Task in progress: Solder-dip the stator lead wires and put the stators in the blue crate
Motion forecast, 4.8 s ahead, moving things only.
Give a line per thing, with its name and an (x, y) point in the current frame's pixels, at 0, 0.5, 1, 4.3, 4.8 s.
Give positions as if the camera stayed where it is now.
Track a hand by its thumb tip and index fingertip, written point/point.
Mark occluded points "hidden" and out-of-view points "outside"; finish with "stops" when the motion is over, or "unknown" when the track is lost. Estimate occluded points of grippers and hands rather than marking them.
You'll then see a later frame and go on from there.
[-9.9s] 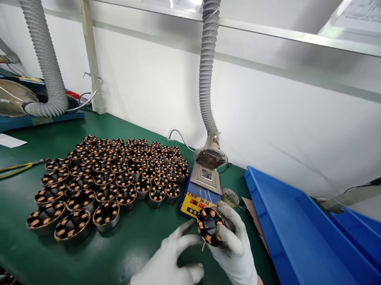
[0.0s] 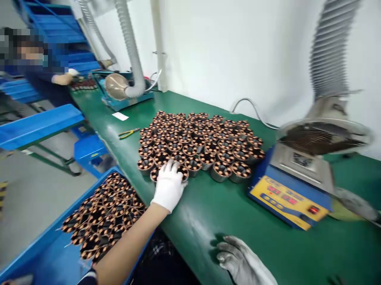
copper-wound steel stator: (179, 175) (237, 258) (242, 269) outside outside
left hand: (186, 182)/(181, 179) (237, 273)/(240, 257) outside/(254, 264) outside outside
right hand: (244, 247)/(228, 238) (257, 264)/(249, 249) (257, 258)/(268, 281) unknown

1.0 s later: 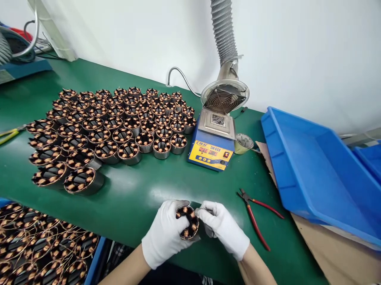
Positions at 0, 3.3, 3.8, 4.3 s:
copper-wound steel stator: (187, 222) (187, 270) (185, 260) (188, 260)
red-handled cutting pliers: (256, 211) hidden (226, 256) (221, 254)
left hand: (200, 229)/(193, 215) (198, 280)/(206, 241) (196, 253)/(209, 244) (189, 252)/(205, 234)

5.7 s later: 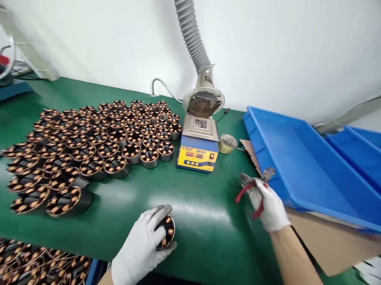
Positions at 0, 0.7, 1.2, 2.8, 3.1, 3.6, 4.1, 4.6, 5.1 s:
copper-wound steel stator: (164, 231) (180, 233) (184, 233) (191, 224) (187, 229) (172, 228) stops
red-handled cutting pliers: (255, 190) (239, 206) stops
left hand: (167, 234)/(166, 232) (186, 257)/(184, 223) (163, 190)/(169, 194) (182, 253)/(180, 199) (173, 196)/(172, 197) (167, 196)/(171, 198) (157, 189)/(159, 191) (169, 210)/(169, 208) (170, 192)/(171, 193)
right hand: (246, 176)/(247, 179) (187, 230)/(172, 212) (191, 226)/(172, 215) unknown

